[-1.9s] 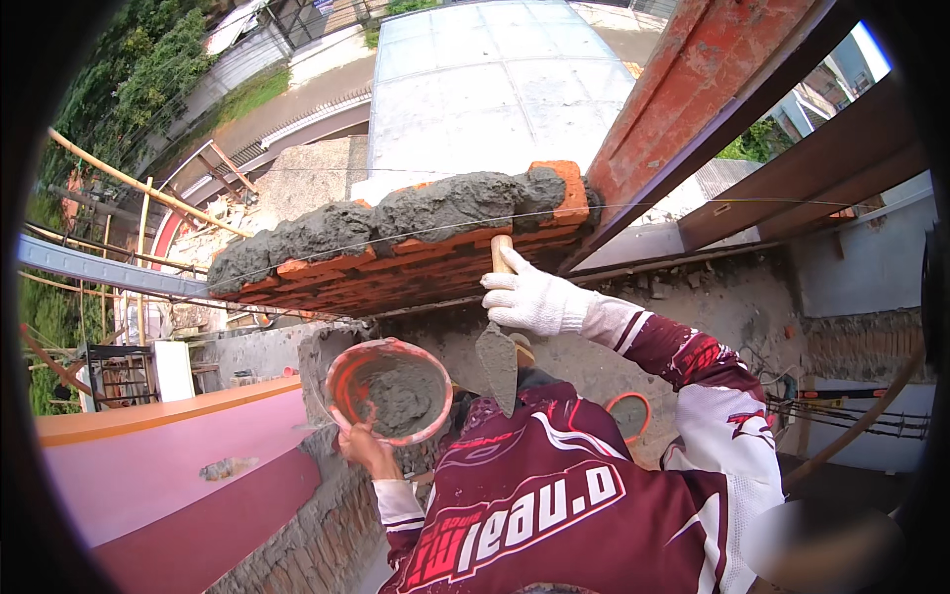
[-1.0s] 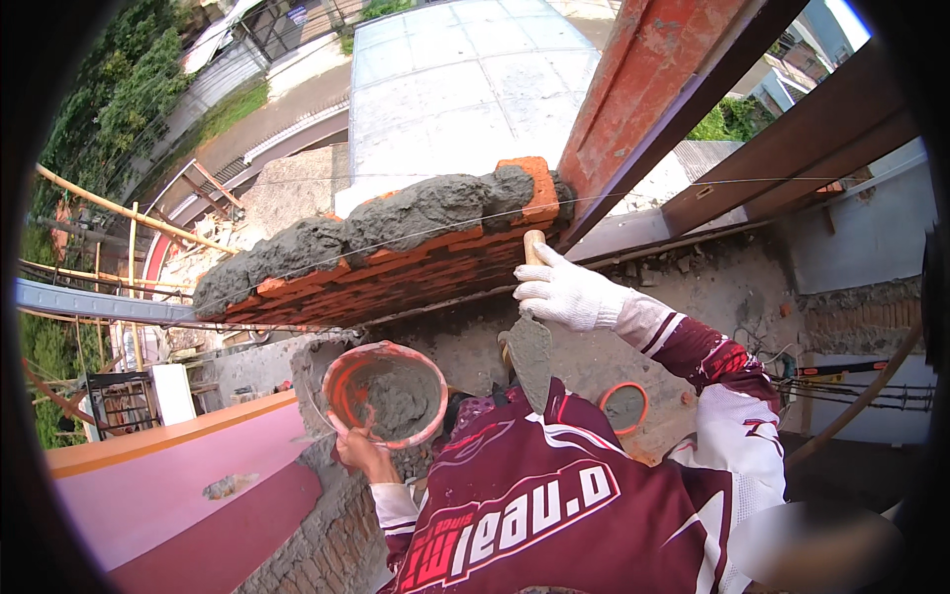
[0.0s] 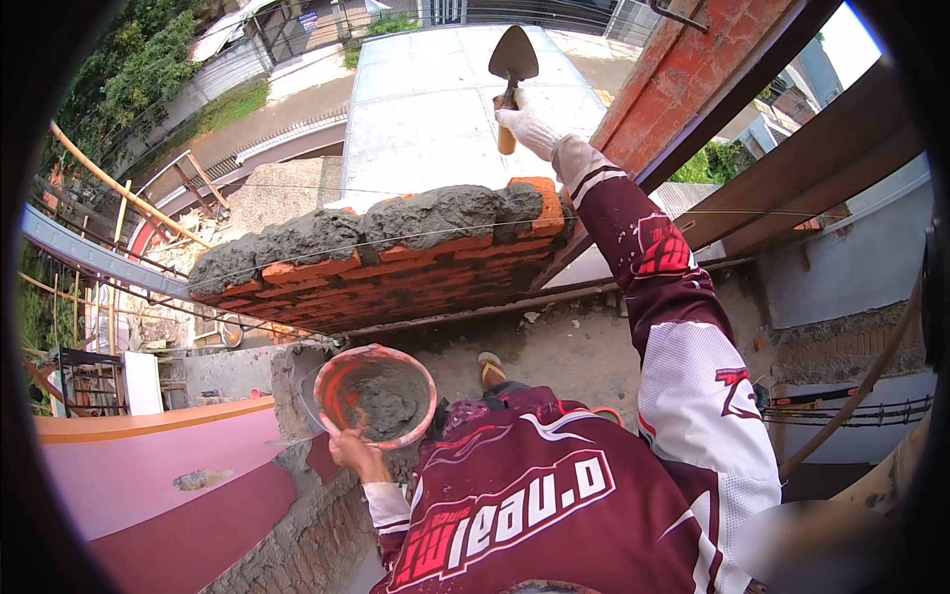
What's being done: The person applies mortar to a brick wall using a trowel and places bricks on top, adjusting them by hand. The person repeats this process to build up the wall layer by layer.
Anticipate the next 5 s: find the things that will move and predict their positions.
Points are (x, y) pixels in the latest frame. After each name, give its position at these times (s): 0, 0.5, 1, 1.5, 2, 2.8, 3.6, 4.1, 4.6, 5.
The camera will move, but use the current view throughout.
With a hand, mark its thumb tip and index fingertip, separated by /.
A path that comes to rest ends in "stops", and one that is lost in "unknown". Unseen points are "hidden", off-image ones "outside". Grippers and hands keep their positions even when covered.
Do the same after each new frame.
steel trowel with wooden handle: (511, 82) (510, 97) (511, 150) (385, 339) (385, 406) (390, 366) (404, 384) (563, 183) (463, 296) (370, 354)
pink mortar bucket with wire handle: (376, 396) (367, 414) (372, 402) (370, 362) (364, 380) (373, 376) (394, 361) (384, 373) (383, 367) (356, 370)
left hand: (352, 432)/(341, 418) (337, 444)/(339, 442) (349, 433)/(338, 419) (349, 393)/(341, 379) (345, 411)/(342, 412) (348, 406)/(347, 411) (356, 390)/(341, 360) (349, 402)/(338, 382) (352, 393)/(332, 366) (336, 393)/(332, 386)
right hand: (494, 114)/(501, 108) (501, 122)/(512, 118) (505, 224)/(502, 211) (405, 368)/(415, 354) (406, 417)/(419, 409) (423, 376)/(426, 363) (428, 401)/(448, 402) (598, 212)/(607, 206) (495, 327)/(500, 306) (404, 373)/(406, 368)

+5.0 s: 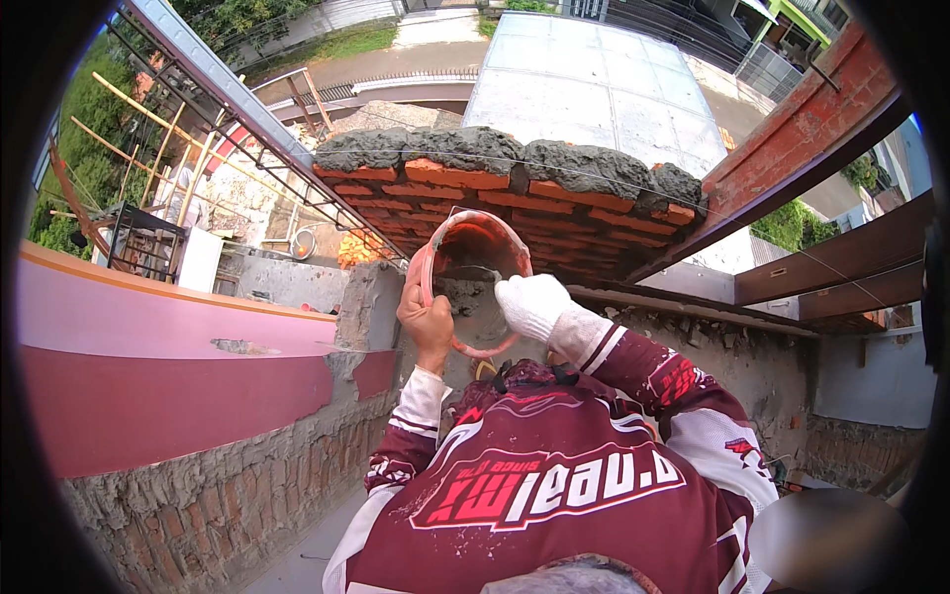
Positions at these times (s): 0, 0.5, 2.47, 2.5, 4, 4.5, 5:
steel trowel with wooden handle: (484, 275) (481, 304) (487, 328) (483, 335) (698, 171) (717, 159) (729, 189)
pink mortar bucket with wire handle: (469, 282) (448, 277) (457, 285) (459, 285) (464, 304) (457, 310) (449, 315)
left hand: (439, 297)/(439, 289) (442, 312)/(439, 318) (434, 316)/(433, 309) (428, 316)/(427, 311) (422, 322)/(416, 298) (414, 330)/(410, 312) (408, 336)/(404, 315)
right hand: (510, 303)/(513, 300) (493, 326)/(498, 320) (504, 337)/(515, 332) (499, 339)/(512, 334) (722, 212)/(729, 210) (735, 195)/(738, 189) (748, 221)/(751, 212)

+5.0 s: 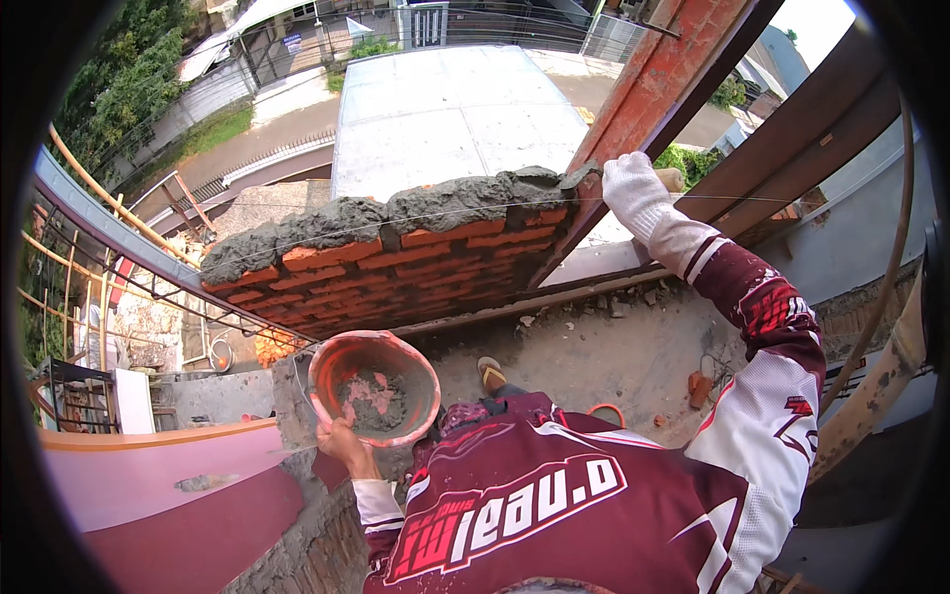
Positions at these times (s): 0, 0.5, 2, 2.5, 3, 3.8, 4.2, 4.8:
steel trowel with wooden handle: (591, 171) (541, 143) (566, 261) (430, 341) (405, 377) (365, 383) (398, 351) (346, 260)
pink mortar bucket with wire handle: (374, 388) (374, 385) (378, 377) (397, 353) (379, 357) (359, 357) (352, 349) (359, 380)
left hand: (345, 422)/(333, 403) (345, 419)/(334, 399) (340, 401)/(330, 382) (365, 371)/(360, 369) (364, 393)/(364, 391) (332, 405)/(320, 384) (352, 394)/(353, 385) (338, 423)/(328, 421)
right hand: (620, 192)/(620, 183) (568, 171)/(566, 160) (577, 263)/(561, 273) (456, 362)/(455, 354) (429, 388)/(433, 384) (399, 406)/(404, 397) (416, 368)/(418, 354) (384, 286)/(400, 292)

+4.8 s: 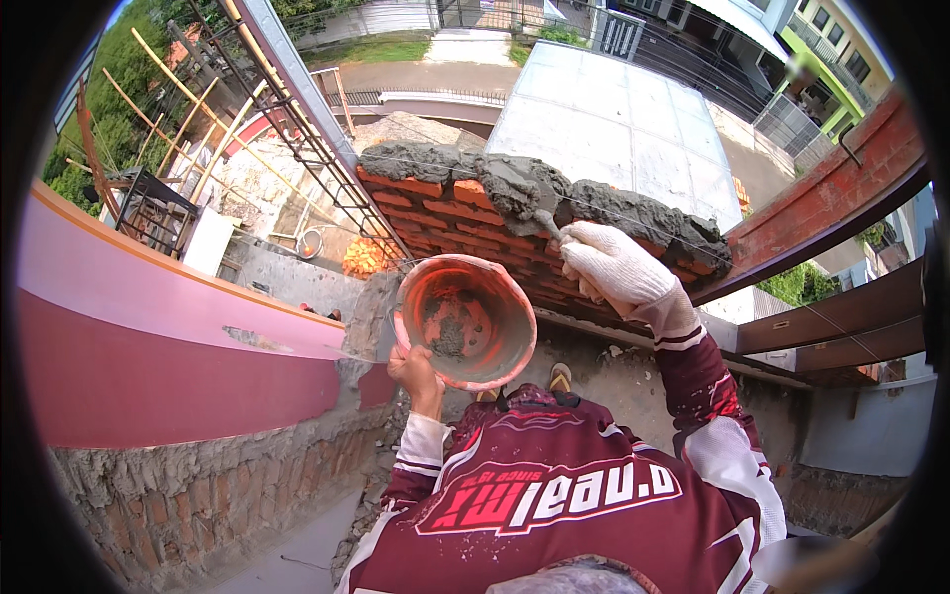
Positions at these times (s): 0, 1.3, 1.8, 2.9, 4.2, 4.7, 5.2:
steel trowel with wooden handle: (537, 211) (402, 130) (424, 291) (462, 272) (425, 87) (413, 96) (409, 131)
pink mortar bucket with wire handle: (465, 322) (392, 407) (387, 333) (391, 361) (388, 563) stops
left hand: (423, 351)/(415, 344) (399, 441)/(394, 448) (387, 362)/(367, 338) (444, 324)/(433, 309) (401, 552)/(413, 547) (417, 499)/(426, 498) (419, 474)/(421, 474)
right hand: (563, 251)/(570, 264) (416, 115)/(433, 104) (460, 305)/(463, 293) (482, 297)/(479, 285) (452, 120)/(463, 121) (431, 105)/(445, 102) (417, 122)/(431, 120)

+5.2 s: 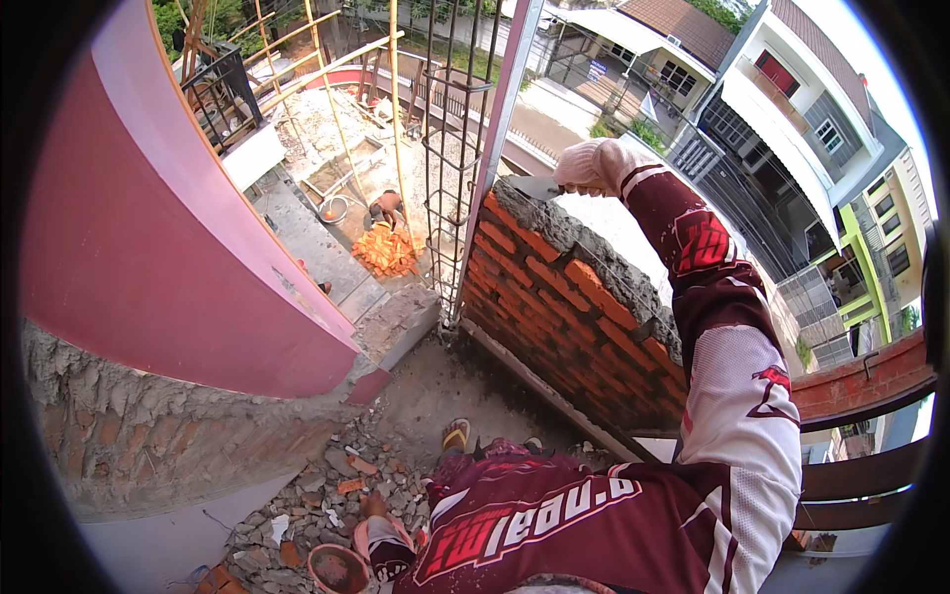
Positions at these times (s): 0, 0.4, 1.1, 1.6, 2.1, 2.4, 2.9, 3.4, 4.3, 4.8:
steel trowel with wooden handle: (546, 187) (598, 230) (654, 287) (688, 329) (718, 377) (736, 400) (754, 356) (700, 340) (630, 382) (570, 304)
left hand: (373, 489)/(373, 490) (374, 489)/(374, 490) (380, 468)/(379, 470) (387, 467)/(388, 469) (399, 460)/(396, 460) (397, 457)/(392, 455) (392, 448)/(387, 440) (391, 451)/(385, 447) (382, 384)/(378, 390) (365, 445)/(357, 446)
right hand: (557, 183)/(571, 190) (609, 221)/(621, 230) (683, 288)/(690, 298) (722, 339)/(735, 353) (750, 386)/(755, 389) (763, 413)/(765, 414) (766, 394)/(768, 383) (727, 373)/(728, 373) (651, 399)/(646, 401) (569, 306)/(563, 313)

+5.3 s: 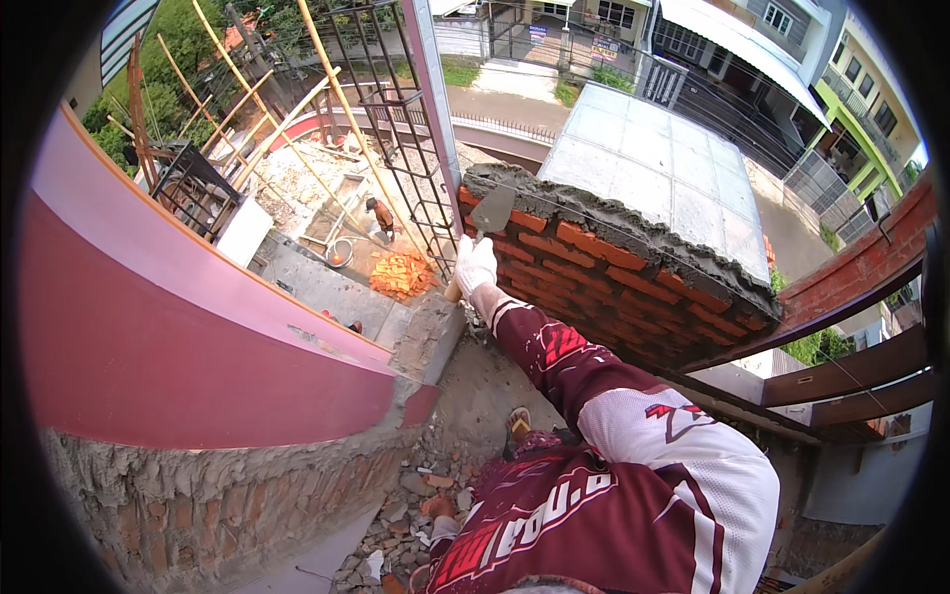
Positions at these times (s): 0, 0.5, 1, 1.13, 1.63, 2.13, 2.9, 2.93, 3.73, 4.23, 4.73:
steel trowel with wooden handle: (484, 226) (458, 266) (518, 352) (533, 360) (524, 454) (488, 530) (487, 539) stops
red clay brick: hidden hidden hidden hidden hidden hidden hidden hidden (606, 542) (601, 505) (548, 491)
hammer with orange and black handle: hidden hidden (535, 510) (535, 510) (535, 510) (535, 510) (535, 510) (535, 510) (535, 510) (561, 506) (540, 473)
left hand: (452, 497)/(445, 499) (460, 494)/(462, 498) (613, 500)/(616, 498) (638, 484)/(643, 479) (675, 478)/(681, 460) (668, 502)/(672, 507) (599, 582)/(600, 570) (599, 582)/(600, 571) (618, 547)/(619, 545) (609, 508)/(610, 508) (555, 499)/(557, 496)
right hand: (463, 236)/(474, 246) (445, 293)/(462, 291) (521, 365)/(527, 363) (534, 377)/(539, 374) (542, 465)/(542, 459) (497, 540)/(497, 537) (643, 472)/(643, 465) (643, 472)/(643, 465) (567, 500)/(550, 502) (575, 493)/(572, 486) (570, 467)/(567, 460)

